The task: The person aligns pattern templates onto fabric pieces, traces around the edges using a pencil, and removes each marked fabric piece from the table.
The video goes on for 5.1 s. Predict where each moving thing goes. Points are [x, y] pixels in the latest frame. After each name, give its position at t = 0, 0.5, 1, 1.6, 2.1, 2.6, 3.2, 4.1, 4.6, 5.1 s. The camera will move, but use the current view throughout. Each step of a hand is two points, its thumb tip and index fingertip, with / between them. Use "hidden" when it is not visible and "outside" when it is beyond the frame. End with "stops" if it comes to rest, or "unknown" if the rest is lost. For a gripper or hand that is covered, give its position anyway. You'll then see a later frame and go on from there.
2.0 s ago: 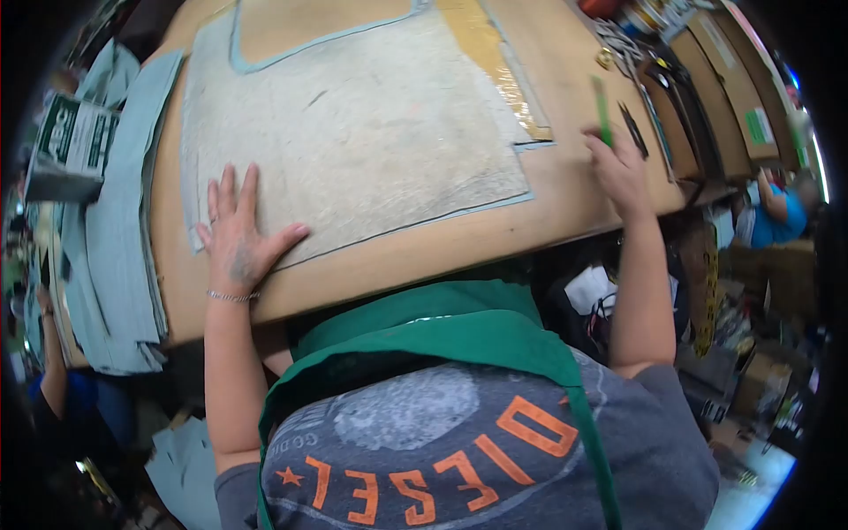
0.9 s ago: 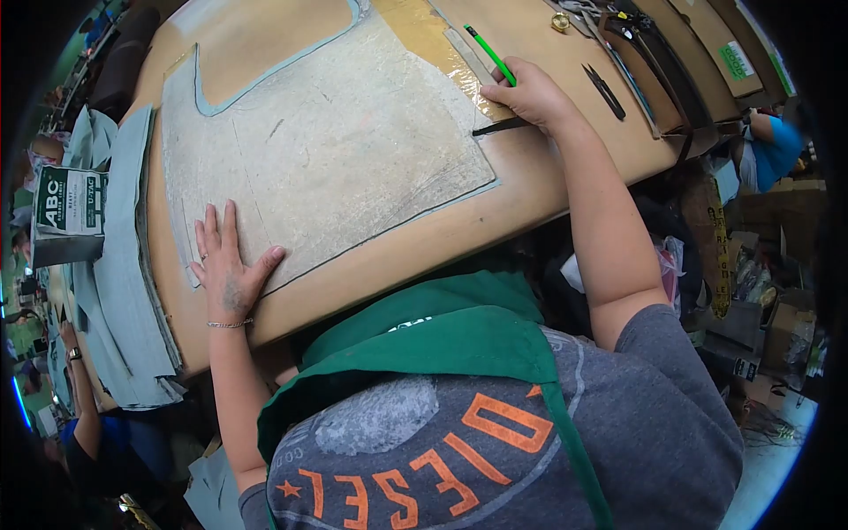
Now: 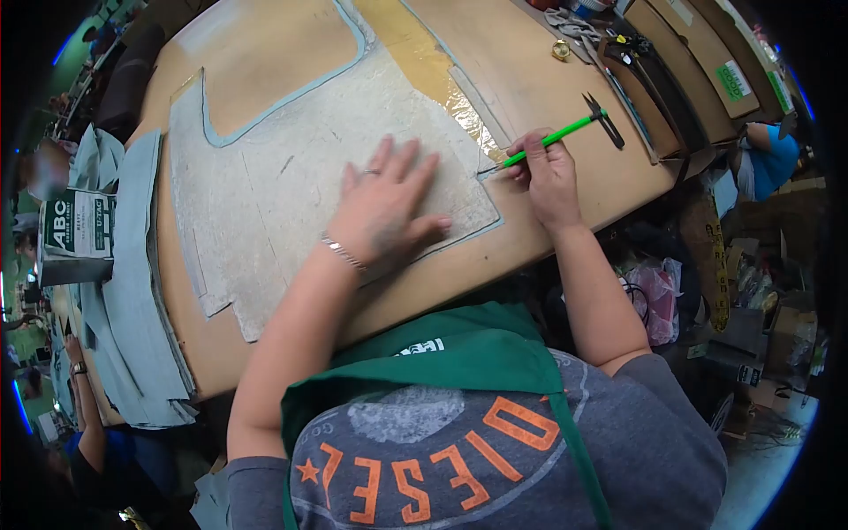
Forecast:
green pencil: [546, 140] [532, 139] [547, 128] [573, 134] [227, 270] [264, 128] [214, 147] [164, 248] [157, 126] [168, 64]
right hand: [531, 133]/[520, 147] [495, 152]/[502, 150] [512, 143]/[521, 143] [541, 137]/[541, 135] [222, 306]/[226, 294] [247, 136]/[261, 140] [206, 171]/[213, 161] [172, 274]/[178, 259] [156, 148]/[164, 137] [159, 81]/[166, 76]

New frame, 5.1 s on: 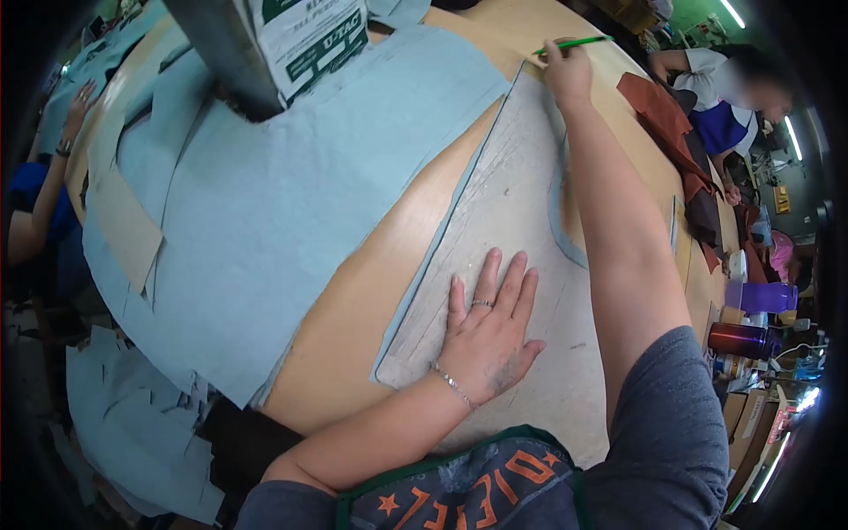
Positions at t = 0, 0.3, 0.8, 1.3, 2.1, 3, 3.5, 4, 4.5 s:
green pencil: [572, 44] [424, 246] [390, 304] [424, 241] [450, 204] [605, 73] [646, 196] [645, 194] [581, 54]
left hand: [539, 343]/[529, 274] [541, 338]/[525, 275] [533, 309]/[517, 256] [538, 347]/[522, 280] [533, 348]/[518, 283] [542, 349]/[532, 274] [549, 325]/[537, 260] [576, 122]/[561, 94] [571, 116]/[560, 91]
right hand: [547, 38]/[552, 42] [397, 290]/[403, 272] [372, 349]/[384, 329] [399, 282]/[409, 268] [426, 239]/[437, 223] [574, 67]/[581, 71] [629, 180]/[627, 190] [628, 178]/[626, 189] [559, 45]/[559, 51]

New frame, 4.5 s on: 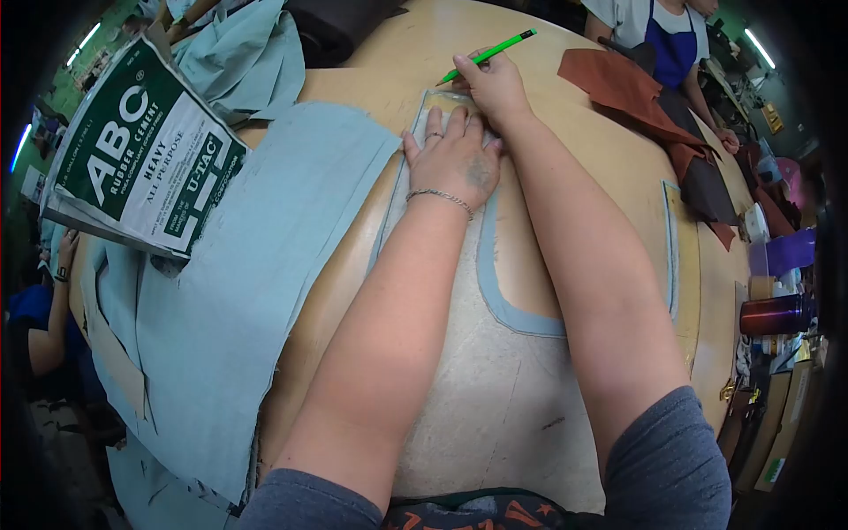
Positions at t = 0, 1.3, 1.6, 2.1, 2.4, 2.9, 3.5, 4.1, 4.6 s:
green pencil: [488, 54] [577, 98] [543, 96] [531, 305] [658, 349] [579, 133] [543, 231] [697, 332] [689, 320]
left hand: [493, 141]/[474, 113] [486, 141]/[473, 115] [480, 141]/[475, 115] [479, 140]/[477, 121] [478, 139]/[474, 114] [476, 138]/[472, 113] [478, 140]/[474, 114] [473, 139]/[464, 111] [659, 395]/[679, 371]
right hand: [455, 55]/[462, 62] [544, 91]/[549, 97] [511, 98]/[521, 101] [480, 294]/[492, 285] [621, 343]/[628, 337] [544, 129]/[545, 134] [494, 237]/[502, 225] [676, 333]/[676, 331] [671, 330]/[671, 328]

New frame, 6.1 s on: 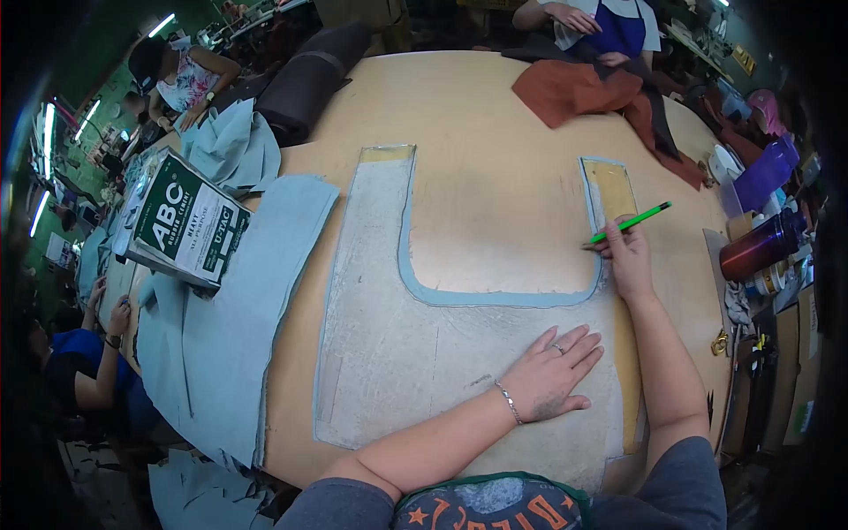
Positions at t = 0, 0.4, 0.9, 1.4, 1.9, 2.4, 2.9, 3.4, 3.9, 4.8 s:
green pencil: [627, 224] [505, 252] [585, 269] [615, 163] [624, 138] [617, 139] [651, 148] [659, 201] [652, 166] [678, 296]
left hand: [587, 402]/[599, 348] [582, 410]/[588, 360] [583, 406]/[595, 350] [585, 405]/[598, 347] [595, 329]/[599, 308] [613, 208]/[602, 178] [622, 225]/[603, 176] [625, 236]/[606, 181] [627, 235]/[608, 178] [643, 394]/[643, 315]
right hand: [609, 222]/[609, 224] [475, 271]/[479, 268] [557, 287]/[559, 288] [598, 178]/[600, 178] [607, 133]/[606, 140] [604, 136]/[610, 141] [635, 147]/[637, 153] [642, 197]/[647, 201] [636, 163]/[637, 163] [663, 290]/[665, 290]

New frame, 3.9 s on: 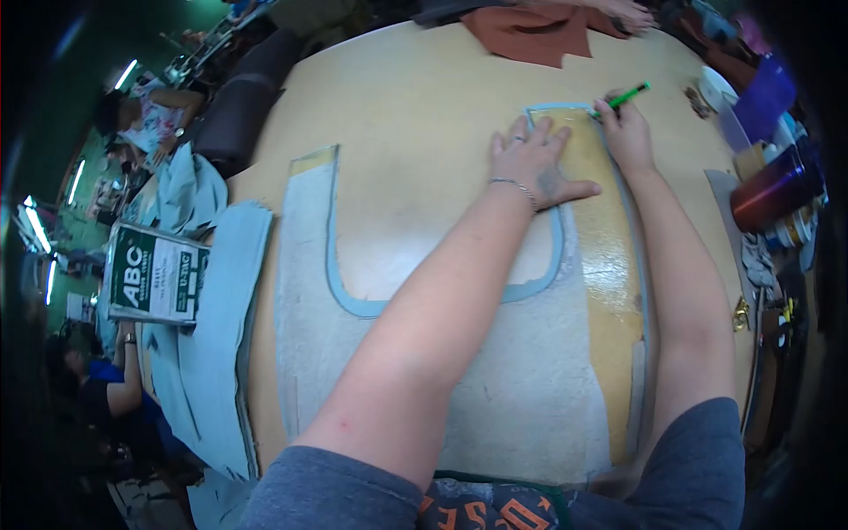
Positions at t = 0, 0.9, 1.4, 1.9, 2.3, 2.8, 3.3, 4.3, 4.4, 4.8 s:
green pencil: [620, 101] [673, 270] [686, 395] [627, 117] [684, 406] [691, 461] [644, 339] [717, 373] [714, 351] [699, 359]
U-shaped beige pattern template: [477, 378] [477, 378] [477, 378] [477, 378] [477, 378] [477, 378] [453, 387] [498, 401] [521, 389] [515, 393]
light blue U-shaped fabric piece: [371, 309] [371, 309] [371, 309] [371, 309] [371, 309] [371, 309] [371, 309] [371, 309] [371, 309] [459, 306]
left hand: [596, 195]/[562, 127] [631, 401]/[625, 300] [629, 397]/[626, 299] [631, 395]/[625, 299] [630, 393]/[627, 298] [592, 395]/[598, 339] [304, 421]/[274, 401] [280, 446]/[266, 419] [299, 425]/[262, 407] [302, 442]/[296, 414]
right hand: [597, 101]/[601, 101] [650, 265]/[654, 264] [658, 391]/[665, 386] [606, 129]/[613, 126] [655, 393]/[660, 386] [671, 459]/[667, 454] [638, 361]/[653, 353] [686, 399]/[704, 373] [698, 372]/[714, 357] [690, 377]/[706, 366]

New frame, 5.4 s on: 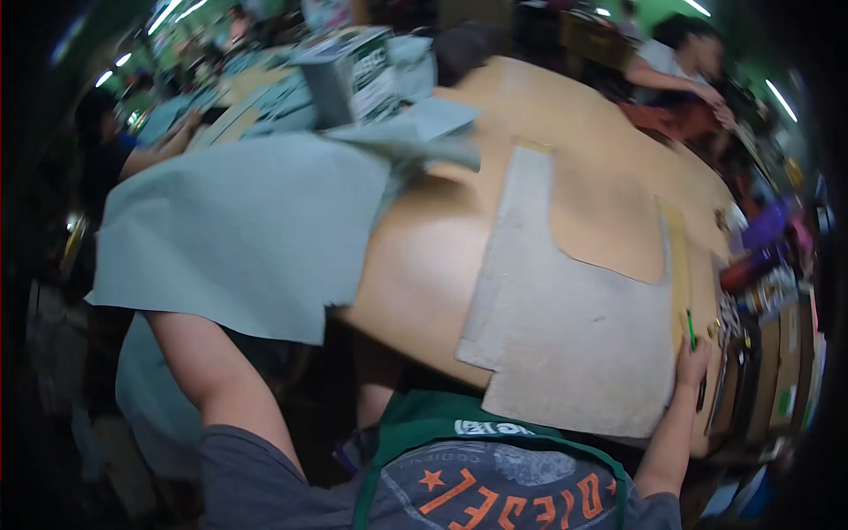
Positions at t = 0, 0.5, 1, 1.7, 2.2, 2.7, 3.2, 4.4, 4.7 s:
green pencil: [692, 330] [690, 324] [689, 326] [690, 329] [698, 339] [664, 353] [606, 340] [568, 316] [728, 345]
U-shaped beige pattern template: [583, 331] [605, 323] [593, 330] [587, 328] [658, 323] stops
light blue U-shaped fabric piece: [245, 238] [130, 381] [177, 397] stops
light blue U-shaped fabric piece: [339, 184] [339, 184] [339, 184] [317, 183] [508, 272] [504, 294] [501, 326] [468, 314] [548, 359]
left hand: [95, 223]/[117, 197] [139, 478]/[145, 484] [120, 447]/[118, 461] [239, 97]/[243, 103] [684, 236]/[686, 232] [370, 213]/[426, 185] [361, 310]/[360, 306] [329, 338]/[335, 323] [332, 292]/[372, 275]
right hand: [688, 336]/[696, 339] [691, 332]/[700, 336] [689, 334]/[698, 335] [688, 337]/[694, 341] [684, 336]/[684, 338] [654, 356]/[656, 358] [600, 357]/[621, 350] [567, 330]/[585, 330] [702, 345]/[709, 336]

